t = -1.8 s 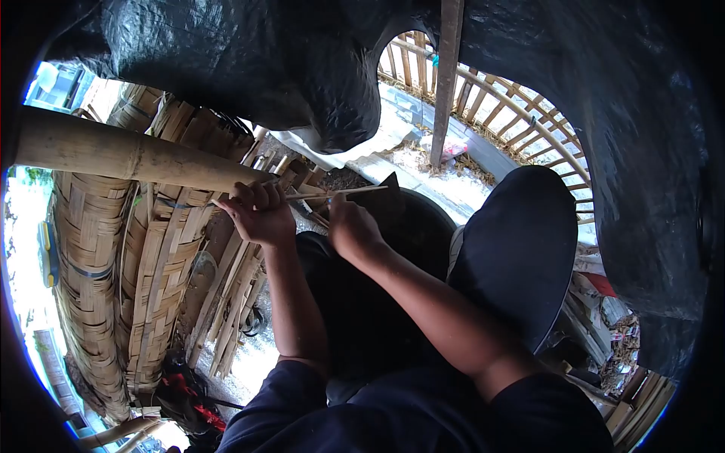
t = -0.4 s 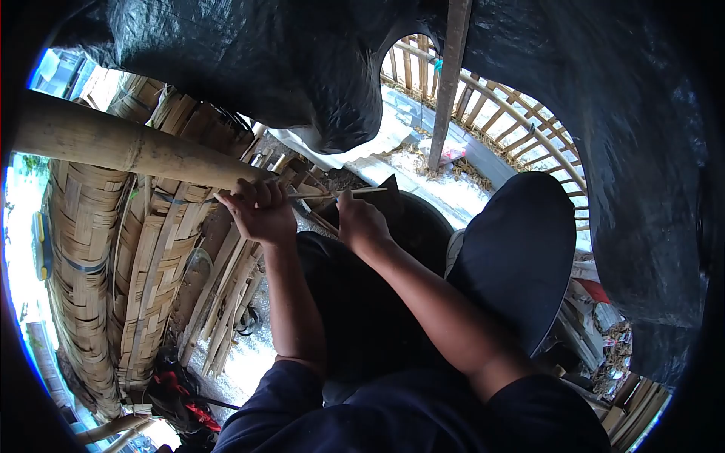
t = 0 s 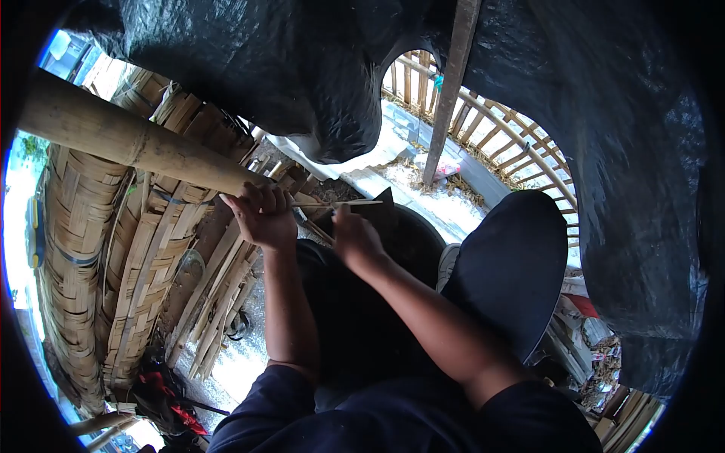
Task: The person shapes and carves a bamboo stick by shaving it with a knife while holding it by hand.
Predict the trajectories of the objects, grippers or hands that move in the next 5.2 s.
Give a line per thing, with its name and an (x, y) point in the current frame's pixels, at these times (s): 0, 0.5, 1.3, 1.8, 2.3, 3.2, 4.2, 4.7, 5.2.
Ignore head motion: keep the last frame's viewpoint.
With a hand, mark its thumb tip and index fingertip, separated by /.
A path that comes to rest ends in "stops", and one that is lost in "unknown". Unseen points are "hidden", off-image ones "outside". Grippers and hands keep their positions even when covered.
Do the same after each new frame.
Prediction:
thin bamboo stick: (301, 205) (297, 206) (296, 205) (301, 204) (305, 203) (323, 204) (321, 205) (321, 204) (296, 199)
knife with blue handle: (335, 211) (332, 206) (322, 212) (338, 210) (342, 211) (347, 210) (355, 213) (367, 210) (344, 211)
right hand: (336, 218)/(341, 217) (336, 216)/(343, 213) (326, 220)/(334, 218) (341, 221)/(350, 223) (353, 231)/(358, 227) (358, 232)/(360, 231) (364, 236)/(368, 230) (371, 232)/(374, 225) (350, 226)/(356, 225)

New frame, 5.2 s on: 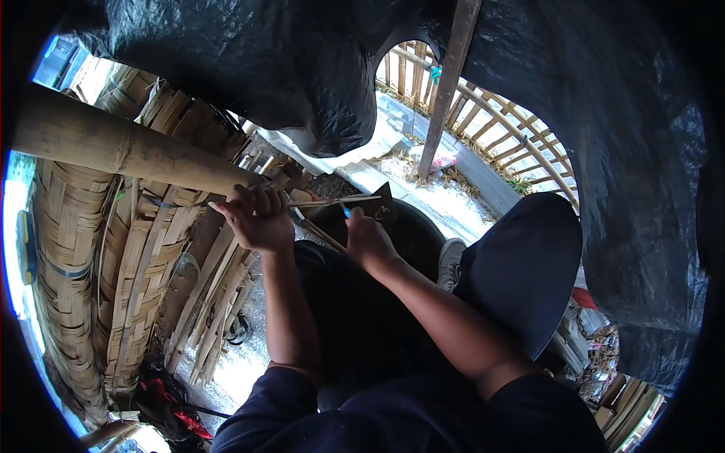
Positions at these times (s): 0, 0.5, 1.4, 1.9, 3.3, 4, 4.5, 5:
thin bamboo stick: (298, 204) (292, 197) (291, 201) (288, 202) (300, 203) (328, 205) (328, 209) (336, 206)
knife with blue handle: (346, 211) (348, 208) (317, 202) (317, 196) (331, 215) (342, 195) (344, 202) (343, 201)
left hand: (211, 207)/(249, 214) (207, 197)/(244, 191) (199, 209)/(240, 211) (203, 210)/(244, 211) (210, 212)/(254, 213) (243, 215)/(291, 215) (241, 210)/(289, 214) (252, 222)/(298, 223)
right hand: (352, 227)/(358, 225) (351, 225)/(357, 221) (324, 215)/(330, 218) (323, 206)/(330, 210) (348, 241)/(348, 238) (355, 214)/(356, 212) (358, 223)/(360, 217) (356, 230)/(358, 219)

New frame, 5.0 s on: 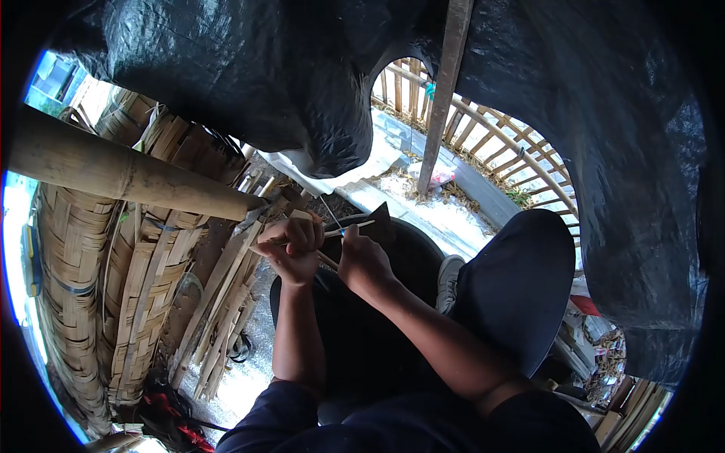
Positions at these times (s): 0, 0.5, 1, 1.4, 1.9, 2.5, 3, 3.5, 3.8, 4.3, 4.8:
thin bamboo stick: (326, 234) (319, 233) (315, 236) (300, 233) (308, 238) (315, 240) (321, 257) (277, 229) (277, 227) (286, 227) (288, 225)
knife with blue handle: (338, 225) (335, 225) (335, 229) (338, 241) (338, 241) (338, 228) (341, 231) (344, 233) (328, 228) stops
left hand: (246, 252)/(292, 251) (233, 240)/(284, 249) (233, 234)/(277, 246) (216, 224)/(259, 242) (225, 241)/(274, 246) (234, 242)/(281, 244) (303, 267)/(332, 260) (195, 225)/(235, 233) (198, 230)/(239, 239) (207, 222)/(248, 232) (204, 222)/(246, 228)
right hand: (351, 253)/(353, 243) (342, 242)/(349, 241) (340, 241)/(348, 241) (352, 268)/(355, 260) (353, 272)/(353, 265) (354, 251)/(356, 246) (367, 251)/(369, 246) (347, 245)/(356, 247) (333, 237)/(343, 245) (331, 236)/(339, 243) (329, 235)/(338, 241)

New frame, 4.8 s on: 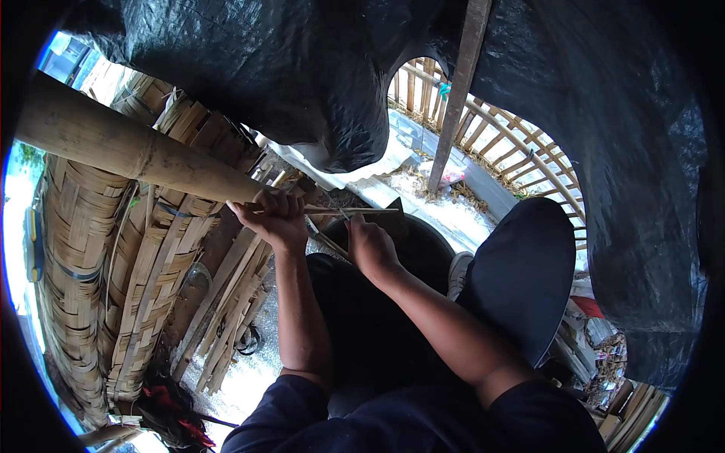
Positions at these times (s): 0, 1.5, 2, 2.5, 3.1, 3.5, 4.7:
knife with blue handle: (346, 216) (336, 216) (341, 215) (347, 211) (366, 219) (344, 215) (343, 207)
right hand: (350, 224)/(358, 230) (344, 233)/(343, 229) (347, 228)/(350, 228) (353, 229)/(358, 227) (362, 225)/(366, 230) (352, 224)/(356, 228) (346, 213)/(349, 218)

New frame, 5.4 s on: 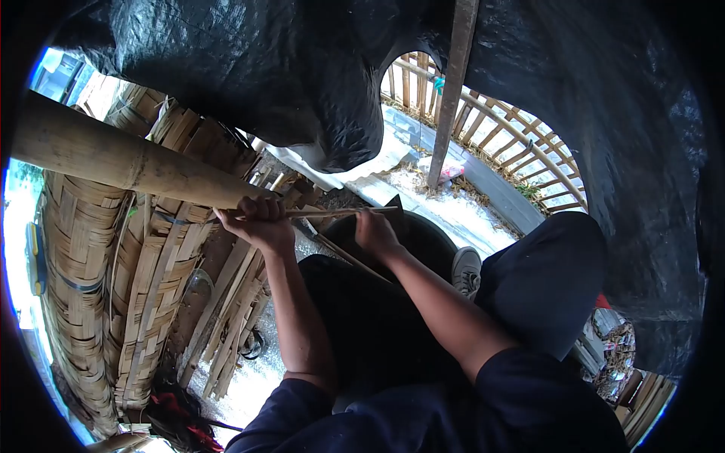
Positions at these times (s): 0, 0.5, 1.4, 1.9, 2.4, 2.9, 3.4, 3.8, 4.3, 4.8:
thin bamboo stick: (306, 214) (307, 206) (318, 198) (298, 209) (288, 211) (292, 202) (292, 195) (293, 201) (298, 201) (301, 195)
knife with blue handle: (357, 212) (385, 204) (383, 193) (340, 199) (329, 215) (314, 201) (307, 192) (310, 222) (334, 215) (350, 218)
left hand: (212, 211)/(251, 219) (220, 201)/(255, 208) (218, 217)/(256, 222) (218, 212)/(254, 218) (213, 219)/(248, 220) (219, 204)/(257, 208) (228, 179)/(262, 188) (230, 186)/(260, 204) (226, 188)/(255, 206) (229, 178)/(258, 195)
right hand: (359, 216)/(361, 217) (386, 209)/(386, 214) (385, 196)/(377, 208) (341, 206)/(345, 212) (326, 219)/(328, 226) (324, 206)/(327, 215) (317, 197)/(321, 209) (319, 219)/(320, 222) (333, 215)/(335, 222) (351, 221)/(353, 227)

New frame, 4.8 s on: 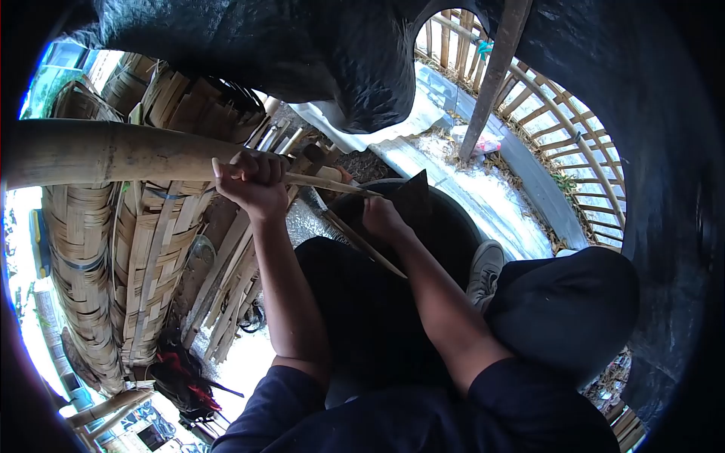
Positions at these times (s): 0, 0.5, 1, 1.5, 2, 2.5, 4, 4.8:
thin bamboo stick: (299, 179) (290, 189) (299, 183) (299, 184) (298, 187) (305, 235) (320, 243) (321, 251)
knife with blue handle: (366, 195) (355, 192) (353, 190) (361, 195) (382, 202) (443, 205) (340, 202) (355, 208)
left hand: (209, 161)/(246, 178) (200, 177)/(234, 190) (207, 162)/(240, 182) (206, 166)/(238, 184) (208, 168)/(245, 188) (204, 237)/(263, 241) (213, 261)/(270, 265) (224, 265)/(282, 272)
right hand: (366, 199)/(368, 205) (356, 197)/(360, 204) (352, 197)/(351, 198) (361, 199)/(362, 202) (381, 204)/(383, 214) (438, 213)/(436, 217) (367, 207)/(373, 215) (387, 211)/(392, 233)

